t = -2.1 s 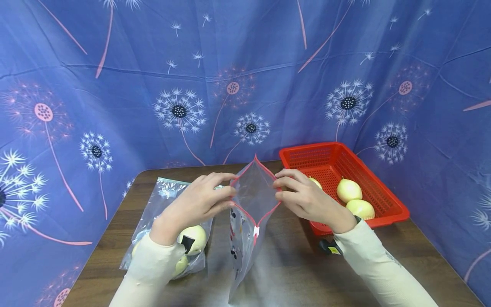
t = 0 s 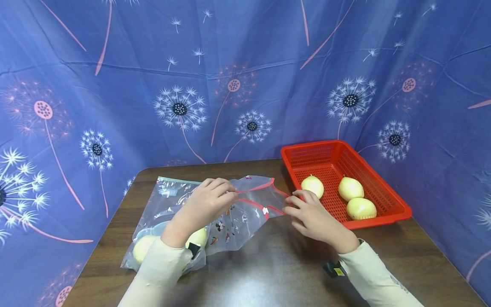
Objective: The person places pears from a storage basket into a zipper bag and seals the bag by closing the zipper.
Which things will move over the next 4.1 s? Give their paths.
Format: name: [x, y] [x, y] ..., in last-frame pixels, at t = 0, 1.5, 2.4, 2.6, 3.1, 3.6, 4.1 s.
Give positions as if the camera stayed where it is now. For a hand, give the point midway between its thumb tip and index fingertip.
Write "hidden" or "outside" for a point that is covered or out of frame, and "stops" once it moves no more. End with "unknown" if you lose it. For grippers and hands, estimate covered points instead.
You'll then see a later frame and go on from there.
left hand: [238, 199] [243, 201] [246, 205] stops
right hand: [294, 217] [311, 176] [316, 178] [314, 182] [312, 191] stops

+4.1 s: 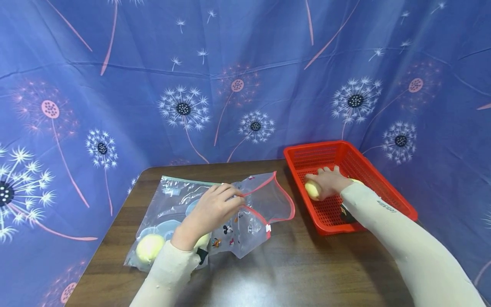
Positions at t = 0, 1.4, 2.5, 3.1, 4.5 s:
yellow pear: [315, 188] [322, 168] [287, 197] [277, 206] [261, 216]
right hand: [317, 192] [326, 173] [290, 205] [278, 217] [281, 225]

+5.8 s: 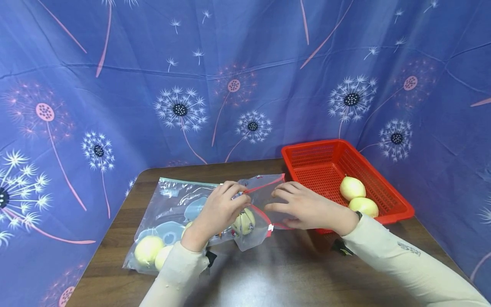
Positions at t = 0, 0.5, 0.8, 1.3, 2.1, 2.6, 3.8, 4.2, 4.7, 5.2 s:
right hand: [281, 217] [295, 190] [306, 180] [325, 170] [347, 182] [351, 190] [344, 194] stops

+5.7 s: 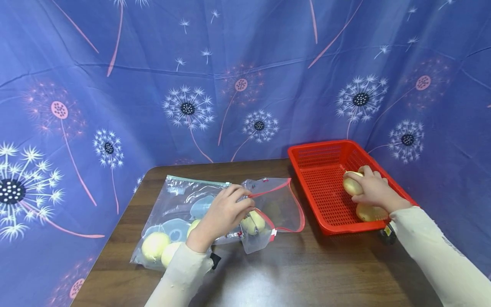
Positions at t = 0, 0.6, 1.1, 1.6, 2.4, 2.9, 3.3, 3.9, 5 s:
yellow pear: [354, 183] [348, 177] [334, 176] [318, 185] [288, 212] [284, 210] [282, 212] [281, 216] [271, 217]
right hand: [355, 188] [349, 183] [336, 184] [321, 195] [294, 224] [287, 224] [287, 225] [288, 229] [287, 230]

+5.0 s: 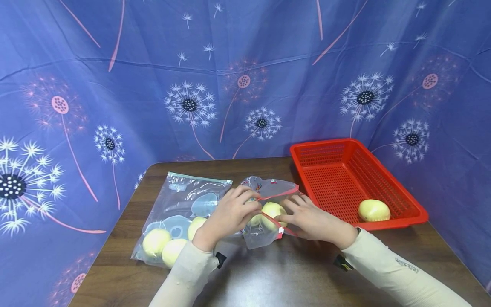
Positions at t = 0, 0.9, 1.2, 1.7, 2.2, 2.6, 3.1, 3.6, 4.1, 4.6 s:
yellow pear: [374, 211] [374, 211] [374, 211] [374, 211] [374, 211] [374, 211] [374, 211] [369, 210] [367, 211] [366, 200]
right hand: [289, 229] [298, 228] [307, 219] [323, 201] [349, 192] [364, 192] [373, 199] [371, 207] [367, 211] [364, 202]

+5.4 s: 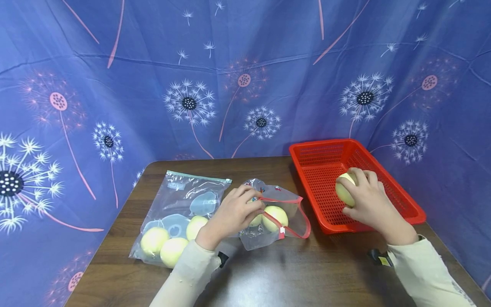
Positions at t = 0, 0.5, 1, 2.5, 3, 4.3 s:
yellow pear: [349, 189] [327, 200] [306, 219] [283, 220] [281, 215] [281, 222]
right hand: [349, 197] [328, 208] [307, 229] [282, 232] [282, 224] [286, 237]

